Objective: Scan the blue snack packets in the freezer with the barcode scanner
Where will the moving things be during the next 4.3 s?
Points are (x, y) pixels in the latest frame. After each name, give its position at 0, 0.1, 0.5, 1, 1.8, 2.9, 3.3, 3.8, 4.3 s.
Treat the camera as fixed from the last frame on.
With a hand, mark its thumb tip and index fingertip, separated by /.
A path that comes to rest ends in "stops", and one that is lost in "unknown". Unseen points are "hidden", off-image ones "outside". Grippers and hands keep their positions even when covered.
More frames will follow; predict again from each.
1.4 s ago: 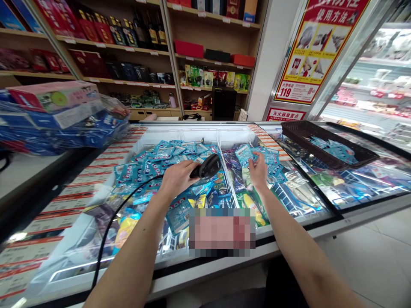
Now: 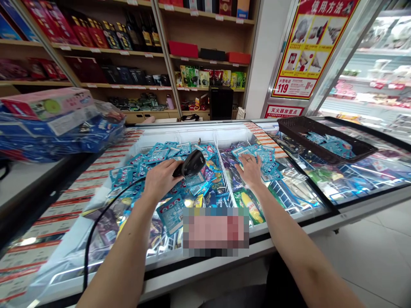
black barcode scanner: (191, 164) (190, 167) (181, 170) (179, 169) (181, 170) (184, 170) (195, 175) stops
blue snack packet: hidden hidden hidden (206, 173) (211, 171) (220, 159) stops
left hand: (183, 174)/(183, 164) (181, 175)/(181, 165) (173, 179)/(173, 169) (170, 179)/(170, 169) (172, 181)/(172, 170) (176, 180)/(176, 169) (186, 184)/(187, 173) stops
right hand: (237, 164)/(237, 159) (235, 165)/(235, 160) (231, 169)/(230, 165) (208, 178)/(202, 167) (209, 178)/(216, 167) (225, 164)/(228, 156) (228, 162)/(230, 155) stops

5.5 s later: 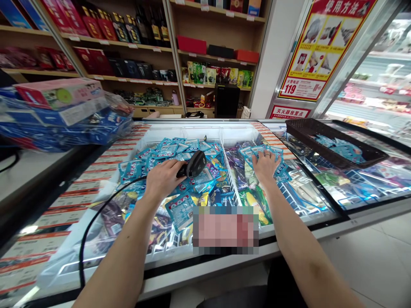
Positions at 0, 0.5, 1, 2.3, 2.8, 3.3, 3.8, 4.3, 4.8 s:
black barcode scanner: (194, 165) (190, 162) (190, 163) (195, 166) (200, 170) (200, 170) (202, 170) (205, 171) (201, 170)
blue snack packet: hidden (212, 169) (216, 169) (228, 162) (229, 158) (228, 155) (226, 159) (226, 158) (240, 158)
left hand: (185, 174)/(185, 164) (182, 171)/(181, 162) (183, 172)/(182, 163) (186, 175)/(186, 165) (191, 179)/(192, 167) (192, 178)/(193, 168) (193, 179)/(194, 168) (196, 180)/(196, 168) (191, 179)/(193, 168)
right hand: (254, 155)/(256, 154) (221, 176)/(215, 165) (222, 176)/(222, 172) (225, 171)/(235, 157) (233, 165)/(238, 148) (236, 160)/(234, 150) (236, 160)/(234, 154) (236, 160)/(234, 154) (247, 157)/(245, 152)

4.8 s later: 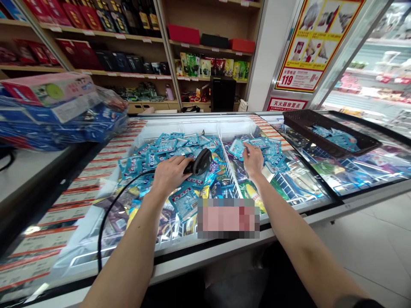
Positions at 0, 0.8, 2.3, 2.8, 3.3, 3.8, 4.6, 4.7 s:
black barcode scanner: (200, 163) (194, 159) (188, 168) (190, 167) (199, 161) (201, 167) stops
blue snack packet: (239, 150) (249, 152) hidden hidden hidden hidden hidden hidden
blue snack packet: hidden hidden (217, 167) (219, 162) (230, 152) stops
left hand: (192, 171)/(193, 161) (187, 170)/(186, 159) (181, 177)/(181, 166) (183, 176)/(182, 165) (190, 171)/(191, 159) (191, 176)/(192, 166) stops
right hand: (245, 149)/(243, 144) (244, 159)/(242, 154) (223, 174)/(218, 163) (225, 167)/(230, 158) (237, 156)/(241, 151) stops

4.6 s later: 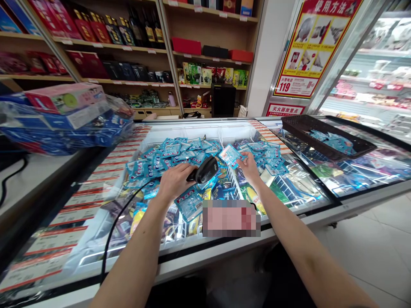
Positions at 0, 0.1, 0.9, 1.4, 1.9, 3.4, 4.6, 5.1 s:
black barcode scanner: (205, 170) (205, 170) (203, 170) (197, 165) (191, 162) (193, 163) (199, 164) (205, 164)
blue snack packet: (231, 157) (231, 156) (249, 155) (257, 157) (247, 155) hidden hidden hidden
blue snack packet: hidden hidden hidden hidden hidden (212, 158) (227, 156) (227, 157)
left hand: (198, 178)/(197, 169) (198, 178)/(197, 169) (195, 178)/(195, 169) (191, 174)/(189, 164) (183, 171)/(182, 162) (187, 173)/(184, 163) (191, 173)/(191, 163) (197, 175)/(197, 164)
right hand: (238, 160)/(241, 155) (238, 160)/(241, 155) (255, 157)/(254, 151) (256, 157)/(257, 153) (243, 161)/(242, 157) (212, 157)/(215, 157) (230, 160)/(233, 152) (231, 161)/(232, 151)

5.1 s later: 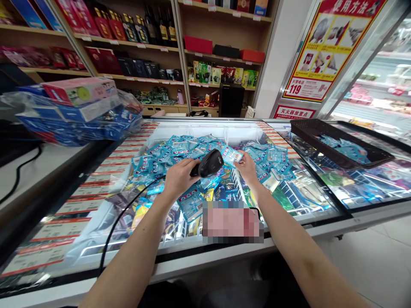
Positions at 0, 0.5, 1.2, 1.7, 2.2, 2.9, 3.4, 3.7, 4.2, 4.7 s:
black barcode scanner: (209, 164) (212, 167) (210, 165) (196, 159) (195, 158) (194, 158) (198, 162) (199, 162) (202, 164) (205, 166)
blue snack packet: (232, 157) (233, 157) (232, 157) (252, 151) (263, 154) hidden hidden hidden hidden hidden
blue snack packet: hidden hidden hidden hidden hidden (217, 153) (221, 158) (221, 161) (227, 162) (232, 155)
left hand: (201, 174)/(201, 163) (203, 175)/(204, 165) (201, 175)/(202, 163) (190, 168)/(189, 160) (188, 168)/(186, 160) (187, 168)/(185, 159) (191, 170)/(190, 163) (191, 171)/(191, 163) (194, 171)/(193, 163) (197, 174)/(198, 165)
right hand: (235, 162)/(238, 152) (235, 162)/(238, 152) (237, 161)/(239, 153) (259, 155)/(263, 145) (260, 155)/(263, 151) (214, 162)/(217, 148) (222, 164)/(226, 158) (219, 165)/(224, 160) (224, 169)/(235, 159) (237, 159)/(237, 152)

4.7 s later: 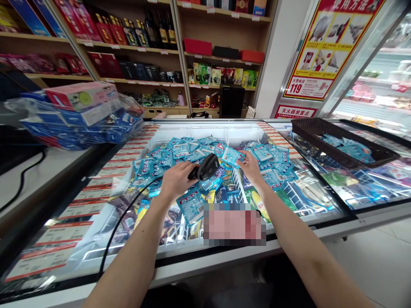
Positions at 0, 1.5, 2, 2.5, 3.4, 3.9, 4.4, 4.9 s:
black barcode scanner: (206, 168) (203, 165) (199, 162) (195, 159) (189, 155) (197, 159) (203, 165) (208, 168)
blue snack packet: (232, 157) (244, 152) (259, 154) (256, 153) hidden hidden hidden hidden
blue snack packet: hidden hidden hidden hidden (208, 144) (216, 161) (226, 164) (236, 167)
left hand: (198, 176)/(198, 167) (195, 174)/(194, 165) (193, 171)/(191, 163) (190, 169)/(188, 161) (184, 165)/(181, 158) (191, 169)/(189, 161) (196, 173)/(195, 165) (199, 175)/(200, 167)
right hand: (238, 161)/(238, 153) (251, 155)/(251, 146) (257, 155)/(257, 151) (250, 156)/(250, 152) (215, 149)/(210, 142) (222, 160)/(222, 161) (226, 169)/(227, 159) (243, 159)/(248, 161)

